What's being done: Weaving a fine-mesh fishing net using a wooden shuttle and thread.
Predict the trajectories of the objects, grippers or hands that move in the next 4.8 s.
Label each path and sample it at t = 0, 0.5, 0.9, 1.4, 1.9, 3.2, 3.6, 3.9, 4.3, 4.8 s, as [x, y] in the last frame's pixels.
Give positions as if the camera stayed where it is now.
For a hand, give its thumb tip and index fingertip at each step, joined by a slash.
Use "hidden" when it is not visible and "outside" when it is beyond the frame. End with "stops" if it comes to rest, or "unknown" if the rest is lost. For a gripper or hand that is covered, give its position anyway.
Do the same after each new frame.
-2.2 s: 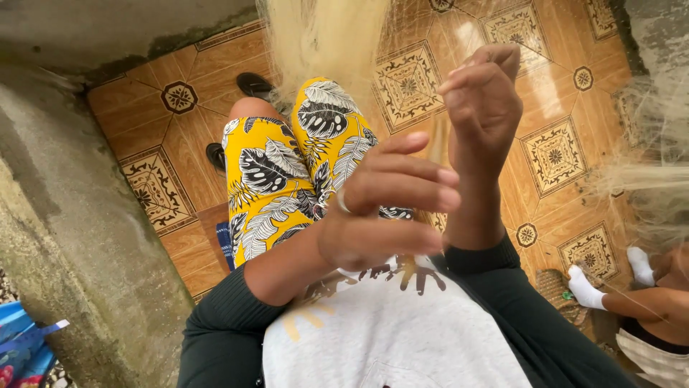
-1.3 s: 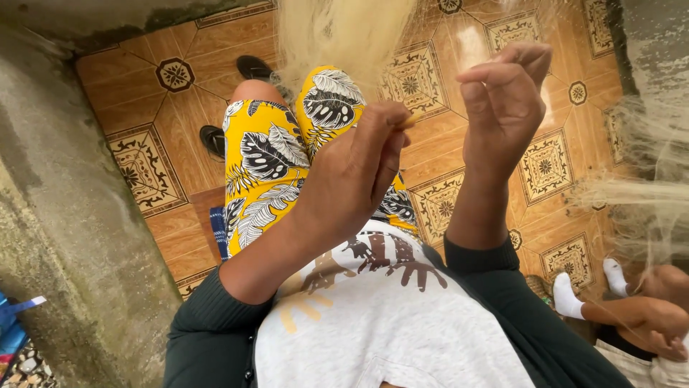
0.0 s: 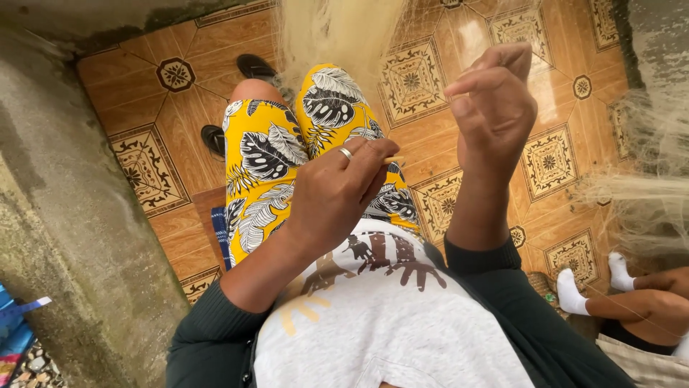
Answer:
wooden netting shuttle: [392, 161] [395, 174] [383, 178] [363, 196] hidden [340, 134] [396, 89] [383, 84] [375, 105] [376, 108]
fine-mesh fishing net: [344, 32] [343, 30] outside outside outside outside outside outside outside outside
left hand: [380, 160]/[391, 146] [391, 170]/[400, 152] [379, 169]/[397, 163] [361, 193]/[373, 175] [351, 202]/[364, 184] [363, 132]/[364, 96] [432, 108]/[420, 36] [413, 97]/[395, 101] [408, 113]/[391, 112] [404, 116]/[389, 115]
right hand: [456, 94]/[457, 97] [452, 101]/[459, 104] [423, 126]/[430, 120] [407, 143]/[412, 138] [414, 130]/[419, 126] [466, 87]/[475, 77] [517, 93]/[550, 67] [541, 81]/[567, 68] [495, 71]/[486, 72] [509, 68]/[520, 63]

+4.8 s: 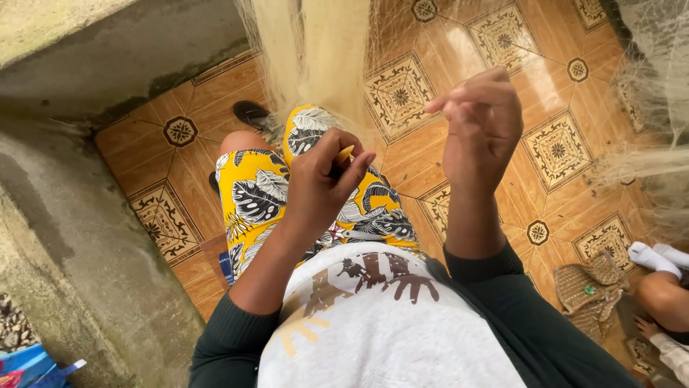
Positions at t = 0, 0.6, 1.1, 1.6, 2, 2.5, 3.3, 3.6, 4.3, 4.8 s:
wooden netting shuttle: [343, 155] [357, 159] [341, 128] [398, 115] [431, 101] [441, 105] [431, 110] [477, 149] [475, 196] [455, 215]
fine-mesh fishing net: [314, 52] [326, 62] [326, 56] [332, 51] [327, 48] [333, 47] [324, 51] [318, 63] [306, 78] [304, 80]
left hand: [371, 157]/[356, 160] [382, 160]/[367, 160] [371, 134]/[357, 118] [386, 121]/[394, 102] [413, 111]/[421, 98] [422, 114]/[430, 100] [445, 114]/[467, 96] [517, 217]/[522, 228] [528, 275]/[532, 280] [524, 256]/[525, 267]
right hand: [453, 103]/[460, 99] [454, 98]/[452, 88] [455, 101]/[456, 95] [458, 110]/[464, 105] [452, 114]/[455, 110] [449, 116]/[454, 113] [434, 121]/[433, 123] [462, 129]/[442, 111] [484, 106]/[450, 99] [477, 92]/[461, 92]

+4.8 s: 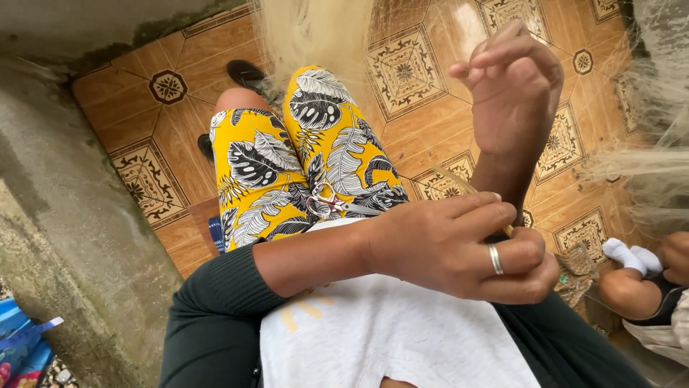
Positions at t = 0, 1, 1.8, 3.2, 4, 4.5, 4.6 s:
wooden netting shuttle: [474, 195] [436, 175] [443, 92] [451, 59] [399, 137] hidden hidden
left hand: [545, 242]/[547, 254] [464, 142]/[446, 95] [451, 92]/[457, 79] [469, 69]/[470, 51] [421, 146]/[422, 110] [425, 147]/[426, 111] [423, 143]/[425, 105]
right hand: [510, 63]/[492, 62] [491, 73]/[498, 73] [478, 87]/[479, 85] [473, 89]/[477, 80] [510, 67]/[503, 65] [504, 68]/[495, 59] [504, 69]/[494, 54]

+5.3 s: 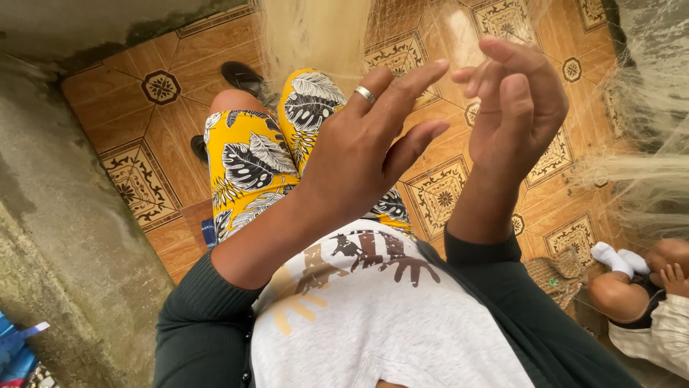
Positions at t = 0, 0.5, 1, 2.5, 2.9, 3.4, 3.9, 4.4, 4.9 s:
wooden netting shuttle: hidden hidden [446, 82] [460, 94] [552, 231] [561, 26] [551, 17] [540, 7] [534, 9]
fine-mesh fishing net: [317, 34] [321, 29] [320, 28] [325, 22] [330, 21] [318, 21] [302, 18] [307, 19] [312, 19]
left hand: [443, 125]/[435, 64] [421, 97]/[458, 40] [441, 101]/[433, 69] [416, 133]/[460, 120] [459, 160]/[448, 153] [550, 74]/[587, 37] [523, 18]/[500, 36] [548, 35]/[574, 18] [539, 22]/[536, 31]
right hand: [508, 77]/[495, 48] [493, 84]/[481, 66] [480, 87]/[472, 72] [468, 97]/[462, 73] [475, 92]/[461, 74] [476, 94]/[470, 112] [469, 87]/[465, 76] [468, 87]/[463, 83] [467, 91]/[462, 77]

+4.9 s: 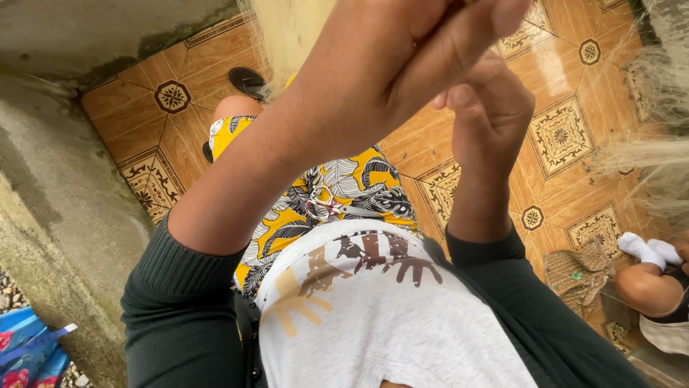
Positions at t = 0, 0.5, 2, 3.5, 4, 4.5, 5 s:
wooden netting shuttle: [499, 7] [496, 9] hidden [478, 40] [263, 116] [206, 127] [329, 125]
fine-mesh fishing net: [293, 28] [294, 28] [290, 35] [303, 38] [308, 43] [314, 44] [312, 48]
left hand: [500, 22]/[505, 29] [526, 45]/[488, 39] [521, 20]/[511, 15] [408, 111]/[408, 76] [190, 132]/[173, 124] [193, 122]/[204, 106] [358, 135]/[345, 117]
right hand: [456, 89]/[449, 75] [459, 90]/[455, 83] [440, 85]/[438, 74] [436, 94]/[431, 89] [511, 53]/[493, 52] [488, 64]/[495, 47] [486, 67]/[516, 47]

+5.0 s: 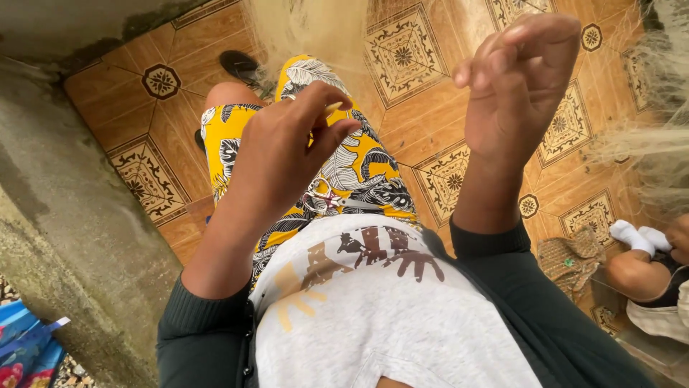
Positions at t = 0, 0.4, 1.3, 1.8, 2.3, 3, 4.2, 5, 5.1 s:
wooden netting shuttle: [326, 112] [305, 95] [305, 40] [300, 57] [330, 79] [358, 143] [401, 91] [410, 89] [445, 103]
fine-mesh fishing net: [308, 28] [302, 26] [260, 26] [250, 35] [268, 41] [288, 21] outside [293, 4] [290, 9]
left hand: [357, 124]/[343, 104] [356, 86]/[345, 85] [348, 34]/[338, 39] [346, 50]/[336, 53] [370, 69]/[346, 35] [379, 155]/[381, 105] [396, 91]/[391, 86] [457, 131]/[475, 125] [493, 177]/[508, 190]
right hand: [493, 52]/[526, 30] [500, 46]/[528, 29] [519, 51]/[532, 43] [469, 53]/[457, 46] [463, 58]/[461, 67] [458, 62]/[462, 67] [435, 83]/[434, 84] [418, 95]/[420, 101] [429, 106]/[421, 101]

